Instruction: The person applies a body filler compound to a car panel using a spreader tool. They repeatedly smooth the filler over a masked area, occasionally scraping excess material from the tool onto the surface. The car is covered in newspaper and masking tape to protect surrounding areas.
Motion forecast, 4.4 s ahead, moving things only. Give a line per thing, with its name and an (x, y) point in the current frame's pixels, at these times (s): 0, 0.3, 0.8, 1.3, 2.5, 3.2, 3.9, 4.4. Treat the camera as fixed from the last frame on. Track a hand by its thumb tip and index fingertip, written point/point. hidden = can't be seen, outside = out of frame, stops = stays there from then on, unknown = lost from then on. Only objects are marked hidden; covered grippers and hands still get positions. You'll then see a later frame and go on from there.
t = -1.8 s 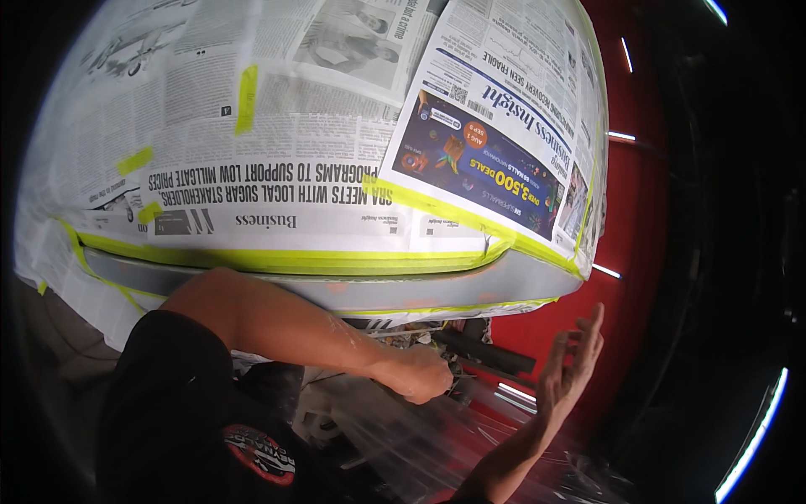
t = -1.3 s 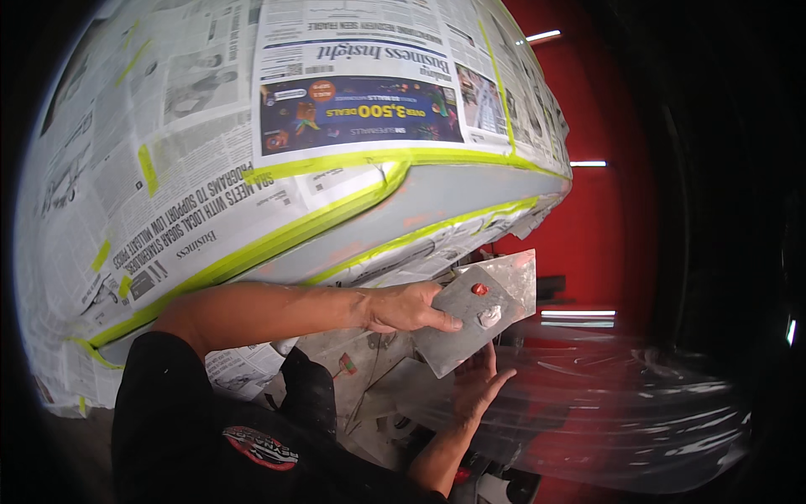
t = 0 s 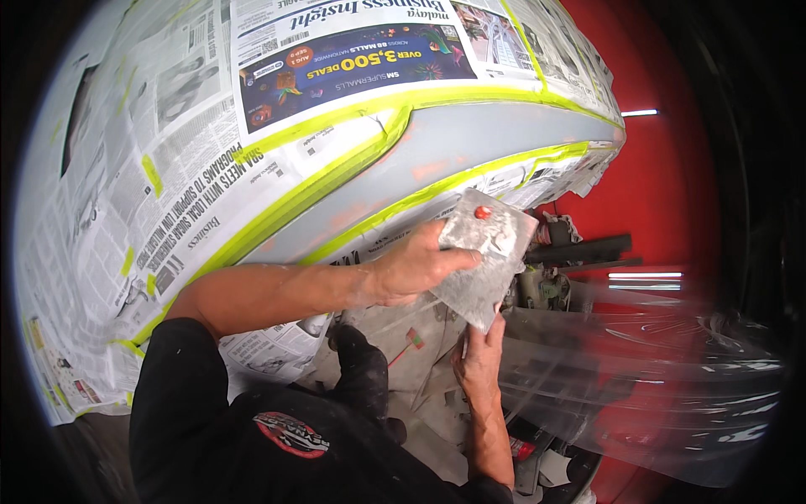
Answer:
metal mixing plate with filler and red hardener: (484, 257) (487, 249) (502, 226) (482, 197) (513, 319) (516, 330) (544, 320) (488, 331)
metal filler spreader with dark grip: hidden (529, 312) (584, 301) (551, 299) (392, 196) (368, 191) (347, 199) (342, 212)
left hand: (478, 261)/(495, 239) (485, 260)/(501, 244) (484, 256)/(497, 226) (472, 216)/(476, 200) (494, 319)/(495, 306) (489, 316)/(493, 309) (525, 300)/(523, 295) (478, 308)/(490, 322)
right hand: (462, 338)/(467, 309) (538, 316)/(562, 298) (583, 312)/(587, 272) (552, 314)/(538, 269) (427, 213)/(367, 178) (391, 192)/(348, 180) (380, 227)/(329, 202) (371, 252)/(325, 220)

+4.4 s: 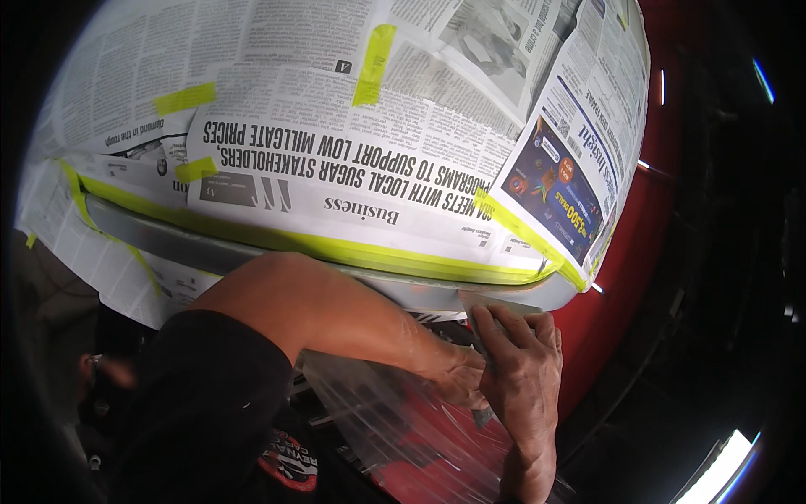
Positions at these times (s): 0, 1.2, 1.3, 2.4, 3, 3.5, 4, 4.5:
metal filler spreader with dark grip: (496, 315) (470, 316) (473, 314) (500, 291) (448, 303) (523, 315) (447, 309) (475, 300)
left hand: (484, 398)/(485, 409) (480, 369)/(481, 364) (483, 362)/(485, 357) (461, 396)/(458, 390) (466, 397)/(459, 393) (469, 393)/(462, 388) (476, 390)/(471, 383) (482, 379)/(480, 372)
right hand: (493, 356)/(482, 312) (451, 374)/(450, 312) (453, 371)/(452, 310) (528, 320)/(510, 297) (469, 348)/(456, 306) (528, 348)/(515, 293) (453, 369)/(438, 297) (488, 338)/(471, 298)

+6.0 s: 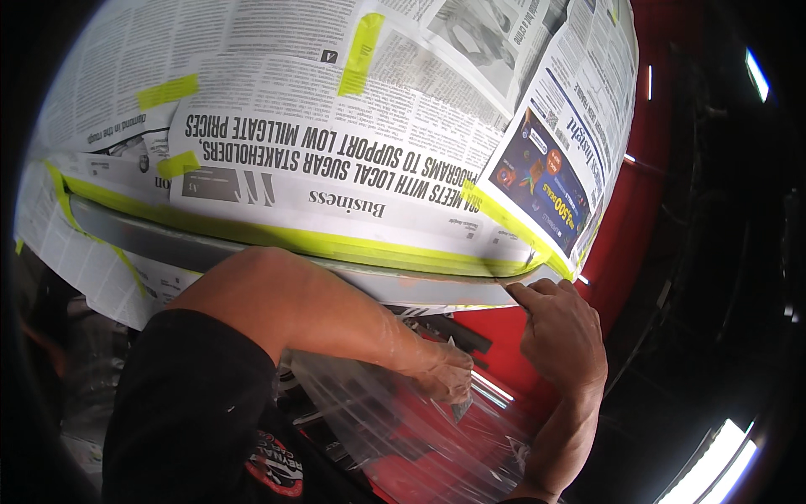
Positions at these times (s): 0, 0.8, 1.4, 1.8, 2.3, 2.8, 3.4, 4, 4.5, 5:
metal mixing plate with filler and red hardener: (461, 404) (466, 400) (463, 405) (457, 406) (455, 404) (454, 402) (453, 403) (448, 398) (448, 398) (446, 390)
metal filler spreader with dark grip: (511, 291) (452, 291) (492, 300) (520, 307) (405, 324) (530, 319) (536, 320) (541, 312) (495, 324) (508, 313)
left hand: (451, 394)/(450, 388) (461, 383)/(459, 378) (451, 390)/(451, 385) (446, 391)/(450, 385) (436, 385)/(442, 381) (442, 391)/(448, 384) (434, 390)/(446, 384) (427, 390)/(442, 383) (432, 391)/(440, 383) (424, 380)/(443, 375)
right hand: (544, 326)/(520, 295) (465, 350)/(456, 294) (506, 345)/(500, 296) (523, 330)/(526, 296) (433, 359)/(427, 299) (533, 342)/(538, 306) (529, 341)/(541, 305) (537, 331)/(543, 300) (507, 345)/(513, 307) (509, 341)/(517, 297)

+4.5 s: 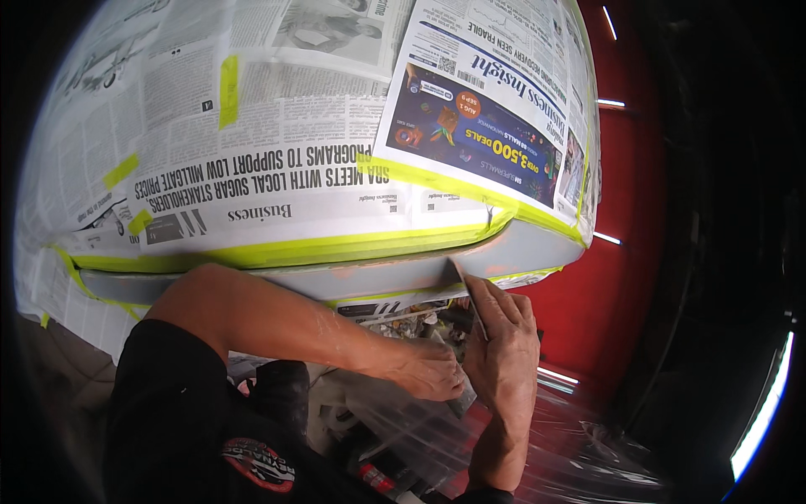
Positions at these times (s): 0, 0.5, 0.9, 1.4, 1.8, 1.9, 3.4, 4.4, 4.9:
metal mixing plate with filler and red hardener: (463, 393) (459, 385) (458, 370) (363, 332) (312, 370) (354, 412) (274, 422) (259, 411) (294, 420)
metal filler spreader with dark grip: (469, 297) (485, 283) (541, 365) hidden hidden hidden (347, 442) (317, 439) (321, 454)
left hand: (444, 389)/(451, 379) (433, 379)/(452, 369) (433, 359)/(447, 353) (366, 345)/(370, 332) (330, 395)/(337, 369) (353, 428)/(362, 400) (282, 440)/(285, 393) (272, 429)/(267, 402) (302, 439)/(290, 413)
right hand: (492, 318)/(483, 274) (499, 314)/(488, 261) (533, 379)/(544, 352) (379, 410)/(402, 389) (326, 382)/(333, 367) (312, 386)/(314, 363) (352, 439)/(363, 394) (336, 446)/(349, 405) (337, 452)/(353, 421)

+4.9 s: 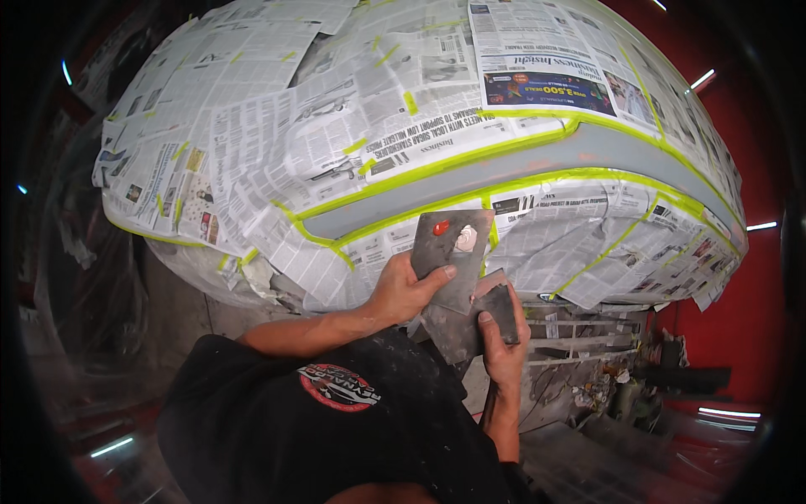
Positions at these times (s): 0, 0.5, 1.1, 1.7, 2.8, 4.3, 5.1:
metal mixing plate with filler and red hardener: (451, 257) (476, 254) (463, 244) (465, 261) (446, 259) (467, 37) (476, 47)
metal filler spreader with dark grip: (470, 319) (471, 326) (532, 325) (490, 330) (534, 392) (644, 240) (653, 115)
left hand: (453, 270)/(450, 263) (475, 269)/(472, 249) (457, 261)/(469, 244) (461, 274)/(469, 256) (433, 266)/(434, 266) (476, 43)/(491, 54) (484, 51)/(497, 64)
right hand: (485, 314)/(502, 280) (486, 321)/(498, 285) (525, 328)/(534, 319) (486, 322)/(498, 314) (542, 378)/(565, 363) (632, 241)/(655, 233) (641, 114)/(657, 110)

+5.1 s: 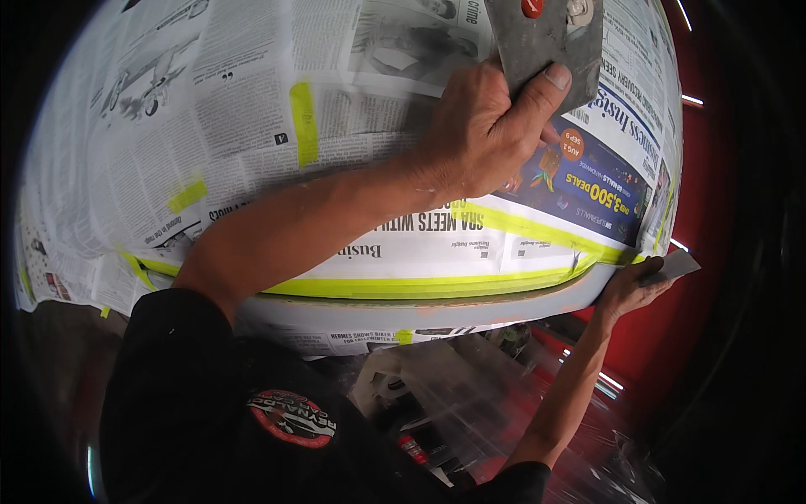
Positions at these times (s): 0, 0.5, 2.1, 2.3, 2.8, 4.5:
metal mixing plate with filler and red hardener: (549, 38) (546, 49) (575, 42) (575, 42) (570, 47) (552, 71)
left hand: (569, 77)/(563, 103) (563, 56)/(568, 80) (571, 84)/(565, 119) (572, 84)/(565, 117) (568, 82)/(563, 112) (541, 119)/(520, 161)

